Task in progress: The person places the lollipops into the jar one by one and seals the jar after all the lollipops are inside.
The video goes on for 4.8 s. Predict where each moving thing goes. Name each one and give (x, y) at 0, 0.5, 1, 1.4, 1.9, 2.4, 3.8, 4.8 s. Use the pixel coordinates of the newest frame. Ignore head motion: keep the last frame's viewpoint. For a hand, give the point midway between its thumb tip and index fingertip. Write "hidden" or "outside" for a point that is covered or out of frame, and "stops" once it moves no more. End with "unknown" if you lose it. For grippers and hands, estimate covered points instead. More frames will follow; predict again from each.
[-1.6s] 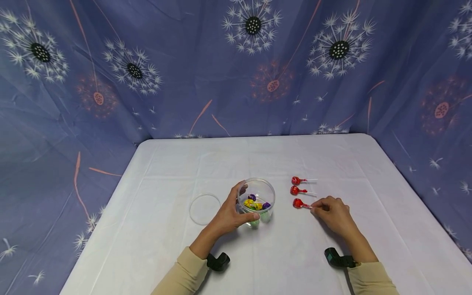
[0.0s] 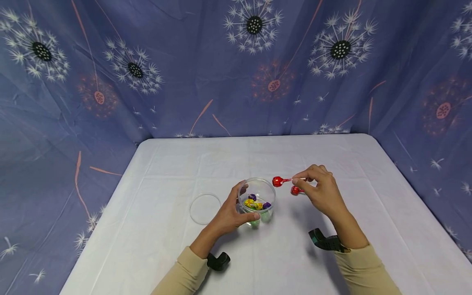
red lollipop: (279, 181) (263, 188) (258, 194) (259, 196) stops
right hand: (299, 180) (276, 182) (263, 186) (262, 188) (280, 180) (301, 179) (316, 194) (312, 187)

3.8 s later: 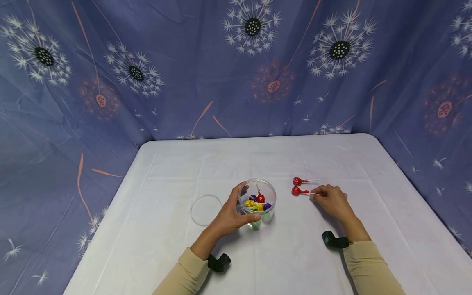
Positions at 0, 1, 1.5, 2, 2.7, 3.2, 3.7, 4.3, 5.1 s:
red lollipop: (297, 191) (293, 186) (285, 181) (269, 185) (253, 198) (259, 208) stops
right hand: (317, 195) (313, 188) (305, 182) (290, 183) (267, 193) (263, 202) (269, 193) (289, 176) (314, 173)

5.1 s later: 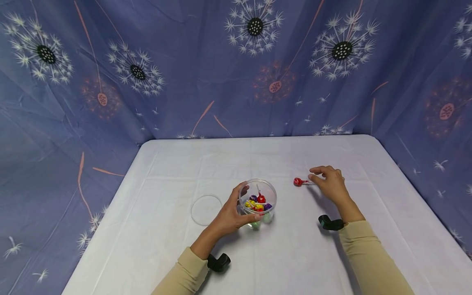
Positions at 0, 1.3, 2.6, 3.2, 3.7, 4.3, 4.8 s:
red lollipop: (299, 182) (298, 180) (267, 182) (258, 192) (263, 199) (264, 203) (264, 203)
right hand: (315, 173) (316, 181) (285, 180) (271, 187) (267, 193) (267, 187) (276, 188)

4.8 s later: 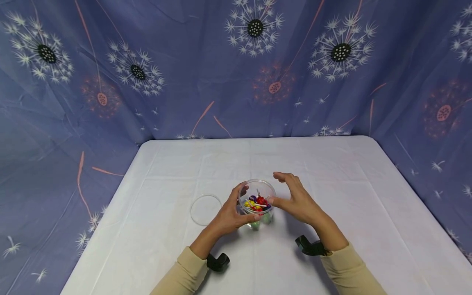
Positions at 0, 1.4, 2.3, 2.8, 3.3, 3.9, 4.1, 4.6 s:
clear round jar lid: (206, 211) (206, 211) (206, 211) (206, 211) (207, 210) (210, 207) (213, 204) (219, 199)
left hand: (258, 200) (253, 198) (211, 205) (208, 210) (207, 211) (210, 207) (212, 204) (218, 199)
right hand: (275, 187) (267, 200) stops

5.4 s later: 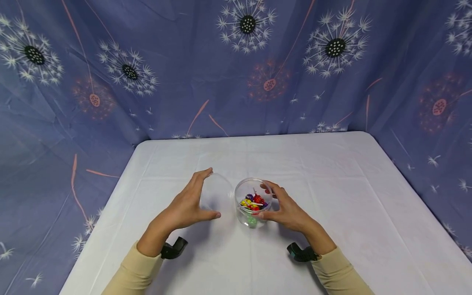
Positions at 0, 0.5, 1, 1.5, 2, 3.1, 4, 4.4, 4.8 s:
clear round jar lid: (217, 194) (228, 186) (239, 186) (250, 188) (253, 193) stops
left hand: (220, 192) (236, 184) (250, 185) (258, 189) (261, 192) (252, 199) stops

